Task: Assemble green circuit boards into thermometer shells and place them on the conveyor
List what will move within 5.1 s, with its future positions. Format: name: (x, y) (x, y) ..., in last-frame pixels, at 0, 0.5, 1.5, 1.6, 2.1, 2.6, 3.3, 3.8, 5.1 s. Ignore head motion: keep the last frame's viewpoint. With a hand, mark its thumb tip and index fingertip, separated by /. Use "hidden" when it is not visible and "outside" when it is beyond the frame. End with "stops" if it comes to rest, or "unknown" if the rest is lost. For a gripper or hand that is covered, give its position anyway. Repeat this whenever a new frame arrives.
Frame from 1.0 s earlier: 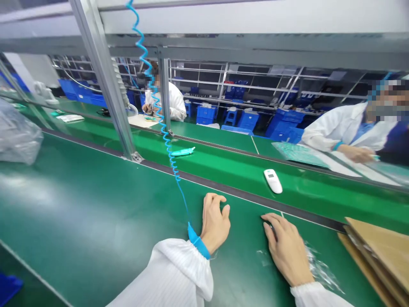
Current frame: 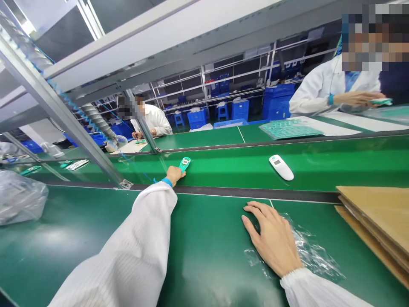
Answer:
teal thermometer body with circuit board: (184, 165) (207, 213) (186, 217) (186, 218) (209, 217) (199, 226) (197, 219) (213, 226) (200, 234)
white thermometer front shell: hidden hidden hidden hidden hidden hidden (205, 222) (213, 232) (199, 234)
left hand: (190, 166)/(187, 165) (223, 212)/(224, 207) (226, 216)/(224, 210) (227, 217)/(226, 211) (225, 216)/(225, 209) (225, 214)/(230, 217) (228, 219)/(230, 205) (237, 233)/(240, 216) (242, 237)/(237, 238)
right hand: (245, 215)/(244, 210) (251, 213)/(249, 207) (284, 225)/(285, 222) (284, 226)/(280, 222) outside outside (234, 209)/(240, 206) (248, 207)/(241, 204) (240, 218)/(233, 213)

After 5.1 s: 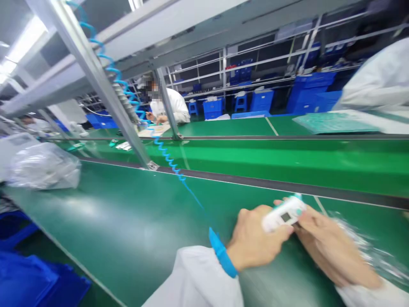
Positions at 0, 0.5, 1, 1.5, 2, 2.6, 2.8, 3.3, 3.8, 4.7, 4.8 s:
teal thermometer body with circuit board: (284, 215) (252, 186) (254, 152) stops
white thermometer front shell: (284, 215) (253, 185) (255, 152) stops
left hand: (294, 227)/(281, 227) (236, 182)/(237, 184) (217, 159)/(212, 156) (213, 169)/(212, 165) (214, 169)/(213, 166) (215, 169)/(214, 167) (215, 169)/(214, 167) (215, 169)/(214, 167) (214, 169)/(214, 167) stops
right hand: (291, 208)/(274, 203) (291, 205)/(287, 200) (287, 205)/(280, 201) (281, 215)/(267, 210) (276, 216)/(265, 214) stops

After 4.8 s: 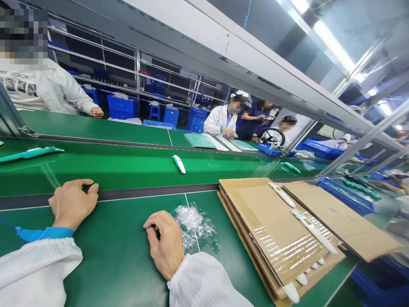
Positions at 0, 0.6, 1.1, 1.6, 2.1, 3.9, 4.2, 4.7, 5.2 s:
teal thermometer body with circuit board: (31, 153) (31, 153) (60, 156) (93, 166) (139, 217) (115, 228) (100, 231) (100, 222) (123, 227)
white thermometer front shell: hidden hidden hidden hidden hidden hidden (171, 218) (140, 230) (150, 220)
left hand: (94, 186)/(91, 183) (94, 189)/(96, 189) (63, 169)/(51, 163) (99, 165)/(95, 167) (140, 230)/(138, 229) (135, 222)/(139, 228) (140, 228)/(135, 232) (121, 218)/(132, 211) (140, 228)/(141, 213)
right hand: (153, 228)/(144, 228) (144, 234)/(141, 232) (143, 233)/(139, 232) (145, 228)/(140, 230) (155, 213)/(155, 217) unknown

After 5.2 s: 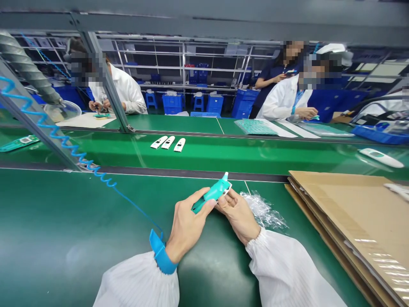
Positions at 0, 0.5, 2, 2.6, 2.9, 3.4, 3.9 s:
teal thermometer body with circuit board: (213, 193) (216, 193) (234, 165) hidden hidden hidden hidden
white thermometer front shell: (220, 195) (221, 195) (233, 165) hidden hidden hidden hidden
white thermometer front shell: (180, 144) (180, 144) (180, 144) (200, 143) (200, 141) (198, 144) (192, 141)
white thermometer front shell: (169, 142) (169, 142) (169, 142) (169, 142) (169, 142) (180, 139) (171, 136)
white thermometer front shell: (159, 142) (159, 142) (159, 142) (159, 142) (159, 142) (159, 142) (172, 137)
left hand: (214, 200)/(210, 188) (217, 204)/(214, 189) (195, 191)/(194, 185) (190, 193)/(192, 189) stops
right hand: (219, 195)/(215, 187) (217, 196)/(215, 188) (236, 152)/(233, 155) (222, 151)/(212, 150) (220, 147)/(215, 147) (224, 150)/(220, 149) (217, 148)/(214, 147)

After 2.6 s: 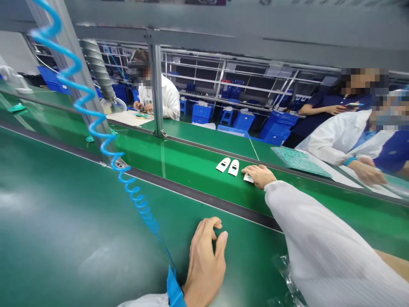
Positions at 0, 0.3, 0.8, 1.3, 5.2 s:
white thermometer front shell: (249, 176) (250, 172) (248, 176) (242, 170) hidden
right hand: (256, 180)/(244, 175) (254, 174)/(247, 172) (258, 179)/(254, 176) (251, 175)/(246, 173) unknown

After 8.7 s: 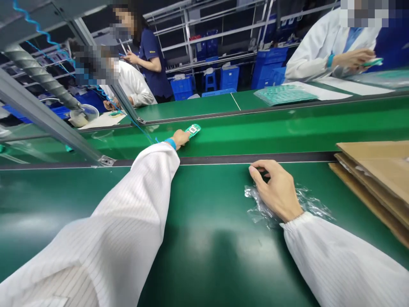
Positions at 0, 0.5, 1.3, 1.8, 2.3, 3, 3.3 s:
white thermometer front shell: outside outside outside outside (401, 161) (236, 180) (242, 188)
teal thermometer body with circuit board: (191, 131) (242, 178) (208, 169) (204, 171) (213, 173) (234, 177) (244, 186)
left hand: (192, 131)/(191, 136) (229, 181)/(233, 184) (224, 178)/(217, 171) (220, 172)/(220, 174) (212, 169)/(224, 181) (234, 184)/(235, 171) (247, 197)/(243, 178)
right hand: (252, 168)/(251, 168) (246, 176)/(247, 181) (271, 184)/(277, 185) (311, 162)/(310, 162) (350, 150)/(385, 162) (248, 174)/(240, 171) (260, 166)/(245, 168)

